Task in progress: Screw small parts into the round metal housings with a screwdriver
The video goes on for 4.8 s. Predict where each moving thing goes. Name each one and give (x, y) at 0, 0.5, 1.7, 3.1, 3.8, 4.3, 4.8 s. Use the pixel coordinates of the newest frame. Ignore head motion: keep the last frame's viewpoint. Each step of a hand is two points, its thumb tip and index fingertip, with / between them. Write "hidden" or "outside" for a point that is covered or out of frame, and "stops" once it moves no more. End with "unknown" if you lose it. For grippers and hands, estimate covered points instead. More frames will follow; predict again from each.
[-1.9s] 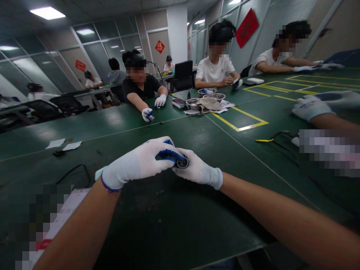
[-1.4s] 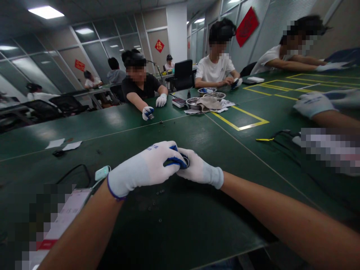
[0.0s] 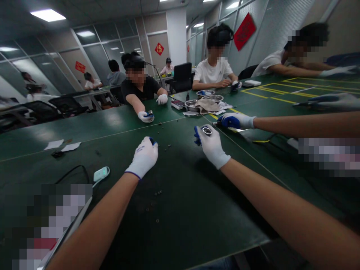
round metal housing with shaft: (206, 131) (213, 130) (175, 128) (164, 120) stops
black plastic end piece: (154, 142) hidden (137, 125) stops
left hand: (158, 145)/(154, 142) (143, 140)/(141, 144) (162, 124)/(162, 119) (164, 141)/(168, 138) (153, 147)/(158, 140) (151, 144)/(154, 139) (154, 145)/(157, 141)
right hand: (195, 125)/(198, 131) (203, 131)/(209, 132) (173, 133)/(174, 129) (174, 128)/(175, 126) (166, 145)/(161, 139) (158, 149)/(157, 147) (199, 130)/(198, 130)

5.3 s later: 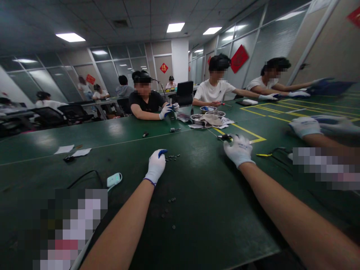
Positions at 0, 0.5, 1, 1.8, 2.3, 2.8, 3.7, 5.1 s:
right hand: (224, 142)/(228, 138) (169, 168)/(168, 152) (166, 169)/(171, 154) (168, 168)/(174, 152) (174, 163)/(182, 149) (177, 162)/(183, 149) (178, 163)/(186, 151) unknown

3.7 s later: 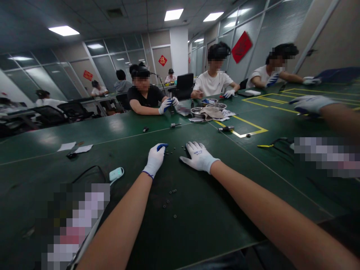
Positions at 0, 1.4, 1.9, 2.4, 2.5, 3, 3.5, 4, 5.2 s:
round metal housing with shaft: (225, 129) (225, 129) (225, 129) (222, 126) (220, 127) (222, 130) (218, 130) (191, 144) (191, 153)
black plastic end piece: (232, 129) (232, 129) (229, 126) (226, 123) (226, 124) (226, 129) (215, 135) (196, 144) (196, 156)
left hand: (164, 147)/(167, 144) (165, 147)/(169, 145) (163, 149)/(165, 147) (163, 148)/(165, 148) (164, 149)/(165, 148) (164, 149)/(166, 148) (164, 148)/(166, 147) (181, 153)/(183, 143) (184, 160)/(188, 153)

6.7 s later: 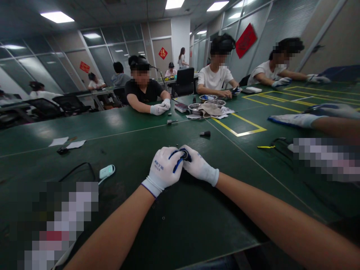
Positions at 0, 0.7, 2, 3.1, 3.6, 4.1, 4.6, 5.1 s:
round metal housing with shaft: (184, 154) (184, 154) (186, 156) (184, 157) (185, 153) (179, 151) (192, 149) (191, 147)
left hand: (180, 161)/(183, 154) (180, 161)/(184, 154) (184, 159)/(187, 155) (181, 159)/(183, 158) (179, 158)/(182, 150) (175, 157)/(177, 152) (177, 157)/(179, 150) (187, 157)/(186, 143)
right hand: (178, 160)/(179, 158) (179, 159)/(180, 157) (180, 162)/(184, 161) (182, 160)/(181, 159) (185, 157)/(182, 154) (180, 149)/(178, 147) (194, 148)/(191, 148) (189, 150)/(184, 140)

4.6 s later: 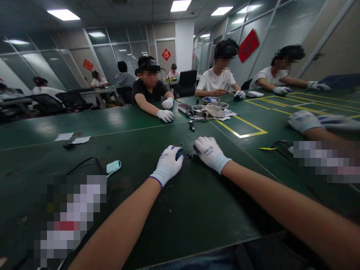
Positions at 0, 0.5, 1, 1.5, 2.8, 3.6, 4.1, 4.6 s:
round metal housing with shaft: (196, 149) (195, 145) (182, 129) (158, 126) (186, 146) (193, 144) (186, 149) (151, 131)
black plastic end piece: hidden hidden (198, 127) (209, 124) (182, 145) (154, 140) (181, 141) (147, 128)
left hand: (181, 155)/(182, 148) (191, 155)/(190, 142) (182, 134)/(179, 125) (158, 130)/(156, 125) (179, 156)/(178, 141) (150, 134)/(154, 142) (183, 144)/(181, 142) (149, 128)/(148, 128)
right hand: (197, 147)/(194, 147) (192, 149)/(188, 139) (187, 146)/(196, 123) (203, 127)/(205, 123) (183, 149)/(183, 148) (187, 148)/(186, 143) (182, 154)/(183, 146) (224, 147)/(220, 141)

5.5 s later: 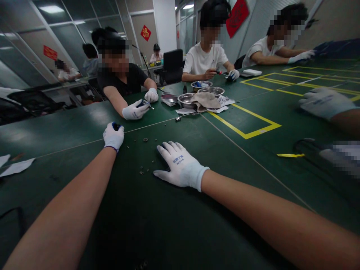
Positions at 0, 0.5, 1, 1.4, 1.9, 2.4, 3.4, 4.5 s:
metal housing with black end piece: hidden hidden (223, 126) (223, 126) (223, 126) (216, 125) (187, 145) (162, 161)
left hand: (123, 127)/(118, 124) (142, 132)/(137, 125) (151, 132)/(149, 129) (153, 132)/(154, 127) (161, 144)/(166, 141) (156, 152)/(157, 146) (155, 148)/(163, 140) (157, 171)/(161, 156)
right hand: (152, 175)/(155, 147) (160, 139)/(161, 133) (156, 123)/(161, 120) (154, 131)/(153, 127) (194, 123)/(193, 121) (209, 126)/(217, 120) (179, 151)/(183, 136) (155, 176)/(164, 141)

